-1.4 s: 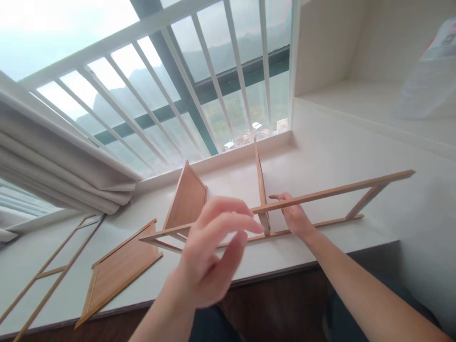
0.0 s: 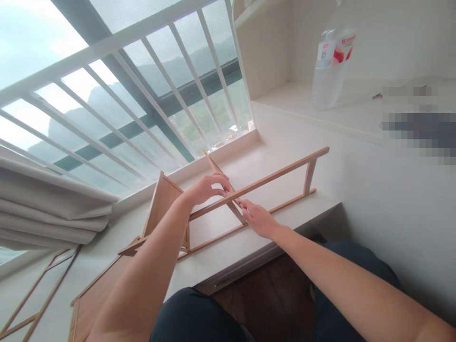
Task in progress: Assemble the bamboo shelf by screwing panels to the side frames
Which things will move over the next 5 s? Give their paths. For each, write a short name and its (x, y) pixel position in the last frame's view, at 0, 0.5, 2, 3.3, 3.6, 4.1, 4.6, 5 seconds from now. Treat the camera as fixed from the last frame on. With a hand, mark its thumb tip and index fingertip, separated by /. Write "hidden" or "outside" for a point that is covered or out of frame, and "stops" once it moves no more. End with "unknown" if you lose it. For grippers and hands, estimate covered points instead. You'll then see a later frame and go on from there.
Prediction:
right hand: (244, 209)/(239, 211) (242, 213)/(238, 214) (232, 208)/(238, 211) (226, 201)/(235, 207) (227, 200)/(236, 208) (228, 204)/(233, 208) stops

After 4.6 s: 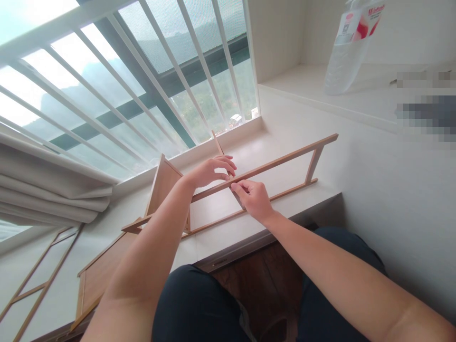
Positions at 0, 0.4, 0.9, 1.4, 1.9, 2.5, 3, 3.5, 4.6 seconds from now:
small metal hex key: hidden hidden hidden hidden hidden hidden (246, 211) (245, 209) (238, 206)
left hand: (233, 178)/(234, 178) (232, 179)/(234, 176) (232, 180)/(234, 173) (232, 180)/(233, 172) (225, 164)/(227, 160) (224, 160)/(226, 163) (252, 219)/(246, 215) (246, 202)/(245, 205) (233, 198)/(241, 197)
right hand: (232, 185)/(232, 193) (232, 186)/(233, 193) (233, 186)/(233, 193) (234, 188)/(234, 194) (236, 190)/(238, 194) (239, 189)/(239, 194) (241, 206)/(243, 189) (246, 212)/(246, 194) (239, 216)/(239, 220)

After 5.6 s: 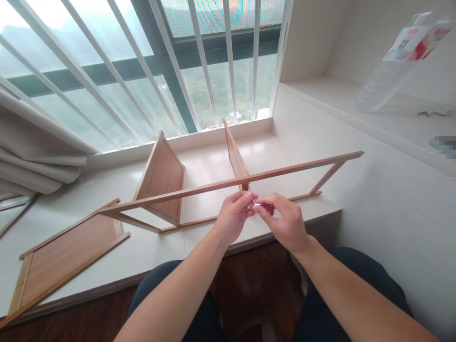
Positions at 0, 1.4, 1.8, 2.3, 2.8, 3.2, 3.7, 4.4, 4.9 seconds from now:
small metal hex key: (253, 200) (252, 202) (253, 201) (253, 200) (254, 193) stops
right hand: (256, 208)/(255, 206) (255, 207)/(256, 205) (257, 206)/(259, 204) (256, 207)/(260, 208) (257, 205)/(256, 207) (252, 205)/(251, 211) (252, 208)/(251, 216) (256, 208)/(259, 204) (258, 205)/(263, 205)

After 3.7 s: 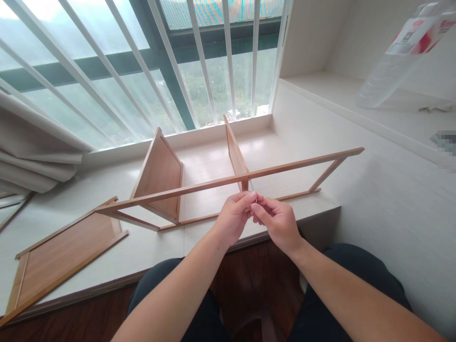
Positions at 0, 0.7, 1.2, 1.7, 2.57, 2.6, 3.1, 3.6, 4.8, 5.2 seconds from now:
right hand: (252, 206)/(251, 213) (256, 205)/(259, 202) (258, 202)/(263, 202) (259, 201)/(265, 200) (257, 201)/(261, 203) (257, 201)/(260, 204) (257, 202)/(256, 205) (258, 202)/(264, 198) (257, 202)/(255, 207) (258, 203)/(258, 204)

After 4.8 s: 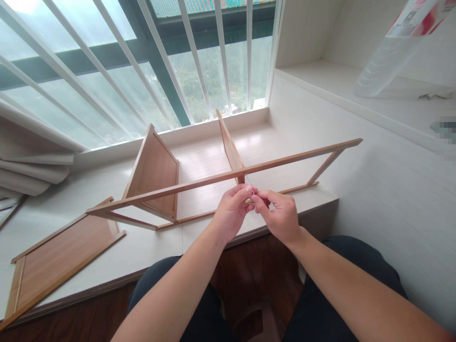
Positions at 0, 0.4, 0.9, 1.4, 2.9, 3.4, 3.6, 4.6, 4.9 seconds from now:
right hand: (253, 198)/(251, 203) (254, 198)/(254, 200) (254, 197)/(260, 194) (254, 197)/(260, 192) (254, 197)/(259, 194) (255, 197)/(261, 192) (254, 197)/(259, 196) (252, 200)/(256, 197) (253, 198)/(259, 193)

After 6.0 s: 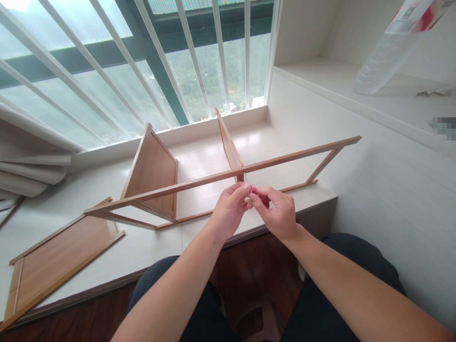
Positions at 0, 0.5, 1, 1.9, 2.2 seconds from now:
right hand: (252, 196)/(251, 195) (252, 198)/(251, 202) (251, 197)/(257, 194) (254, 195)/(259, 191) (252, 196)/(253, 196)

